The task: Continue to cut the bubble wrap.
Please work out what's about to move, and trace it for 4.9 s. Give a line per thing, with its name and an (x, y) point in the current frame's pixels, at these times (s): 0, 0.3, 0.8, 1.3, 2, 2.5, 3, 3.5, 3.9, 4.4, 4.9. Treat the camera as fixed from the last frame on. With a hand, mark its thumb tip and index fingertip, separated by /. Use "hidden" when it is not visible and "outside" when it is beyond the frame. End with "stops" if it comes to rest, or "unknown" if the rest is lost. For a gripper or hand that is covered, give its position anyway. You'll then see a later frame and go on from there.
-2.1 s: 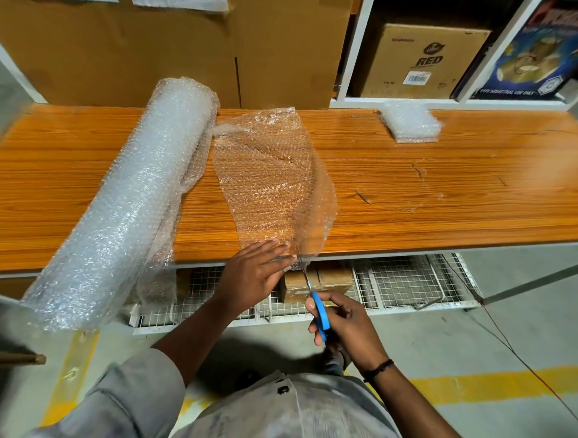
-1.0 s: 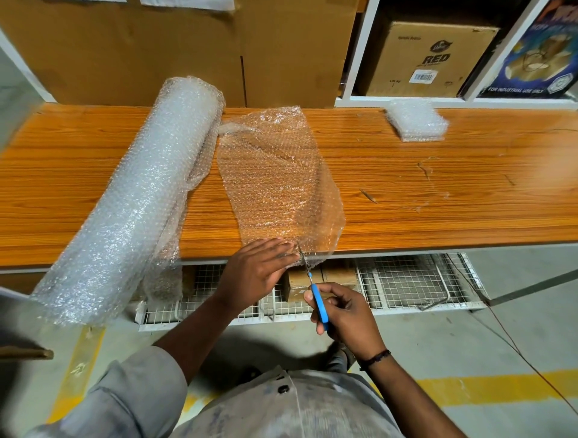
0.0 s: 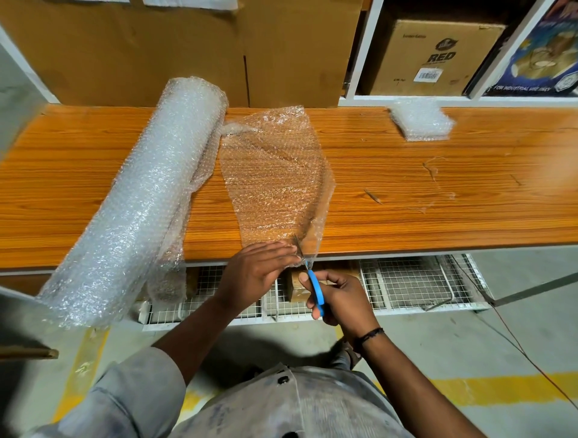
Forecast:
blue-handled scissors: (312, 275) (309, 269) (309, 263) (309, 259) (308, 270) (305, 267) (309, 249) (302, 242) (298, 235) (300, 229) (299, 225)
left hand: (281, 265)/(297, 256) (282, 265)/(297, 256) (283, 264)/(298, 254) (282, 255)/(294, 246) (322, 238)/(327, 243) (317, 236)/(328, 239) (283, 245)/(281, 237) (279, 231)/(279, 231) (279, 229)/(280, 228) (282, 234)/(280, 232) (285, 243)/(284, 241)
right hand: (300, 276)/(303, 279) (300, 274)/(303, 277) (300, 266)/(303, 272) (300, 263)/(302, 270) (294, 270)/(315, 283) (305, 268)/(315, 276) (295, 247)/(306, 262) (289, 237)/(293, 259) (286, 234)/(302, 249) (286, 225)/(297, 242) (286, 220)/(297, 236)

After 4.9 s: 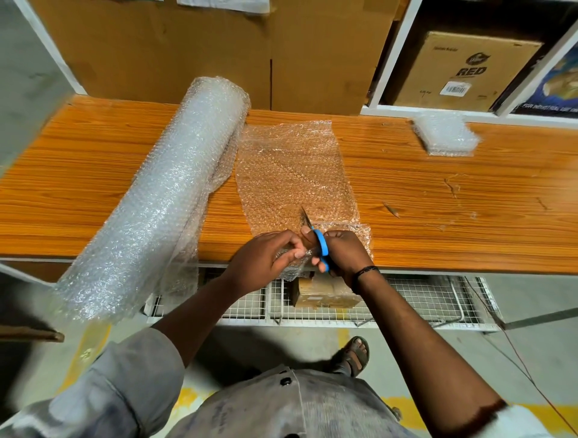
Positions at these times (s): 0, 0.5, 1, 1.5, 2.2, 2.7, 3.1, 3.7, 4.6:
blue-handled scissors: (316, 235) (315, 237) (308, 232) (305, 232) (296, 226) (297, 215) (298, 206) (297, 199) (299, 188)
left hand: (300, 252)/(300, 250) (292, 224)/(290, 223) (280, 234)/(287, 220) (279, 228)/(283, 219) (275, 222)/(280, 215) (277, 220)/(279, 211) (283, 218)/(280, 216) (286, 219)/(284, 220) (273, 189)/(277, 181)
right hand: (303, 230)/(312, 246) (299, 232)/(312, 252) (297, 228)/(299, 250) (292, 226)/(295, 246) (281, 220)/(295, 238) (286, 212)/(293, 230) (282, 199)/(287, 222) (277, 192)/(292, 214) (285, 179)/(291, 204)

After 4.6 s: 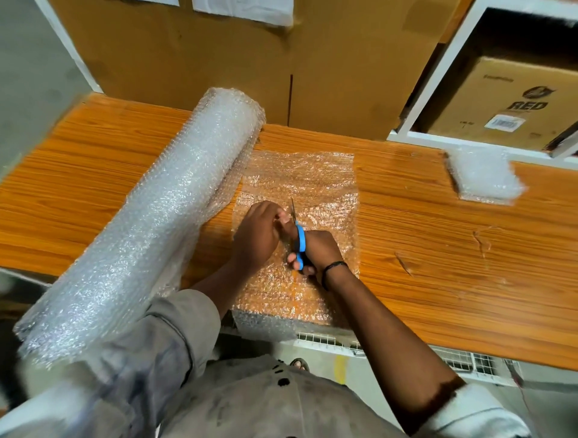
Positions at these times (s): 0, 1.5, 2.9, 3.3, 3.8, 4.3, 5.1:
blue-handled scissors: (299, 232) (297, 198) (307, 174) (304, 163) (302, 159) (303, 155) (306, 152)
bubble wrap sheet: (296, 233) (290, 239) (299, 220) (295, 213) stops
left hand: (273, 224)/(279, 215) (279, 218)/(278, 215) (288, 168)/(296, 158) (285, 163)/(293, 155) (285, 161)/(290, 151) stops
right hand: (284, 222)/(288, 247) (280, 191)/(291, 213) (295, 171)/(301, 192) (292, 155)/(297, 178) (290, 153)/(294, 178) (291, 146)/(296, 168) (292, 144)/(304, 162)

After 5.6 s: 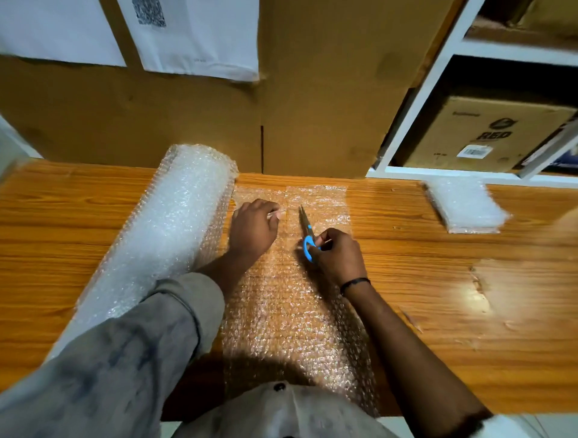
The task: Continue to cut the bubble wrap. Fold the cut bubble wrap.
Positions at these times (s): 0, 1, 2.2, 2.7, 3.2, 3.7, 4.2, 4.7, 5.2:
blue-handled scissors: (308, 235) (383, 267) (400, 281) stops
bubble wrap strip: (327, 284) (327, 284) (329, 276) (333, 275) (328, 272) (326, 269) (326, 271) stops
left hand: (275, 215)/(277, 208) (321, 299)/(307, 254) (347, 374)/(344, 357) (336, 331)/(339, 337) (333, 331)/(321, 288) (315, 322)/(306, 283) (335, 338)/(329, 303) (337, 359)/(337, 328) (338, 327)/(334, 329)
right hand: (310, 249)/(318, 250) (395, 282)/(397, 284) (368, 331)/(349, 312) (373, 371)/(364, 350) (361, 307)/(363, 304) (356, 295)/(373, 266) (356, 316)/(358, 304) (346, 327)/(346, 317) (358, 341)/(357, 306)

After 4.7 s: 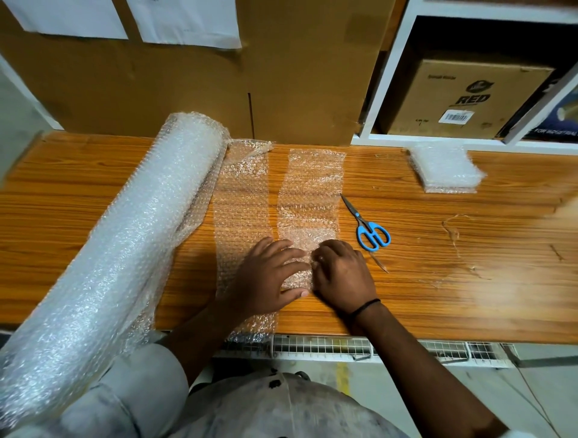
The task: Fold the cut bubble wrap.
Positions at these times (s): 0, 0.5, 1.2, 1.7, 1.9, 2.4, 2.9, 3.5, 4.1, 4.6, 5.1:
bubble wrap strip: (308, 228) (309, 227) (309, 217) (308, 214) (307, 212) (307, 211) (306, 199) (307, 184) (305, 185) (300, 185) (298, 184)
left hand: (305, 287)/(307, 264) (299, 251)/(298, 255) (298, 230)/(288, 193) (298, 236)/(294, 209) (299, 237)/(294, 209) (295, 247)/(300, 233) (289, 197)/(296, 197) (292, 187)/(281, 146) (300, 201)/(295, 178) (293, 201)/(286, 177) (293, 203)/(286, 178)
right hand: (315, 263)/(318, 257) (323, 271)/(324, 242) (326, 224)/(341, 197) (311, 239)/(313, 221) (311, 237)/(315, 222) (311, 238)/(322, 214) (326, 220)/(329, 192) (326, 184)/(341, 164) (316, 197)/(322, 188) (317, 187)/(333, 186) (316, 180)/(328, 163)

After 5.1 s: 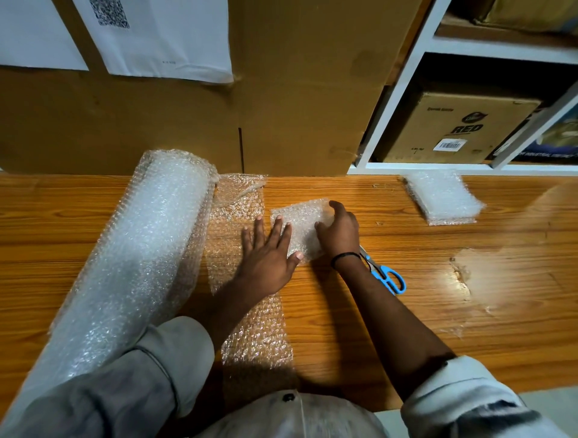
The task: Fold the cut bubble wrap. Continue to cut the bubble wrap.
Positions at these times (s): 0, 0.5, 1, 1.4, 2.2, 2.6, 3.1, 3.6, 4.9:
bubble wrap sheet: (243, 280) (243, 280) (243, 280) (243, 280) (243, 280) (243, 280) (243, 280) (243, 280) (288, 270)
bubble wrap strip: (302, 228) (330, 228) (415, 209) (454, 184) (447, 190) (441, 189) (437, 195) (444, 191) (444, 191)
left hand: (298, 251)/(287, 221) (336, 254)/(325, 218) (414, 224)/(401, 192) (457, 185)/(445, 163) (453, 186)/(442, 168) (450, 194)/(436, 174) (444, 201)/(433, 181) (435, 201)/(419, 179) (309, 335)/(301, 291)
right hand: (321, 223)/(332, 202) (359, 229)/(356, 215) (442, 202)/(442, 188) (475, 178)/(473, 166) (468, 190)/(462, 179) (462, 184)/(455, 170) (442, 191)/(437, 176) (443, 205)/(434, 188) (315, 362)/(315, 328)

